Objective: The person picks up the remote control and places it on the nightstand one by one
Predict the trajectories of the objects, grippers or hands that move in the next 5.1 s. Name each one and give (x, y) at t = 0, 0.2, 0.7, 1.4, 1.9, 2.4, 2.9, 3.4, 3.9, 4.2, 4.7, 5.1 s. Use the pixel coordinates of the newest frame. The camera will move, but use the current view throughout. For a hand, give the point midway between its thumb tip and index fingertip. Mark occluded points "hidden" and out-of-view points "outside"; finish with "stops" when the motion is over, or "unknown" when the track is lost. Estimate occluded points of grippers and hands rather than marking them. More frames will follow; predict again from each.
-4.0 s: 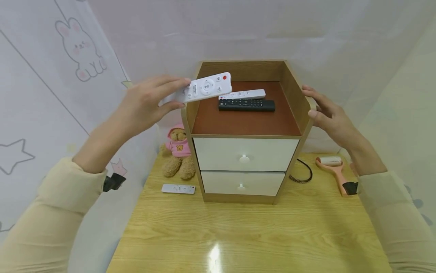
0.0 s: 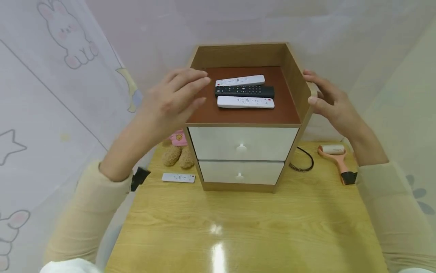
white remote control: (178, 177) (178, 177) (178, 177) (182, 179) (181, 182) (176, 178) (170, 175) (163, 161) (157, 154) (154, 147) (156, 133) (173, 119)
left hand: (201, 90) (158, 109) (171, 169) (172, 179) (167, 183) (161, 180) (155, 176) (143, 164) (136, 154) (132, 144) (134, 127) (150, 113)

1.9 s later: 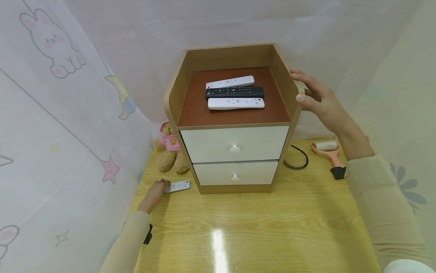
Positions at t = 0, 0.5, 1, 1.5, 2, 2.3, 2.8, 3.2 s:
white remote control: (175, 187) (169, 182) (162, 179) (152, 165) (141, 157) (135, 148) (133, 133) (151, 119)
left hand: (162, 188) (156, 186) (149, 182) (136, 170) (128, 160) (123, 150) (124, 133) (139, 118)

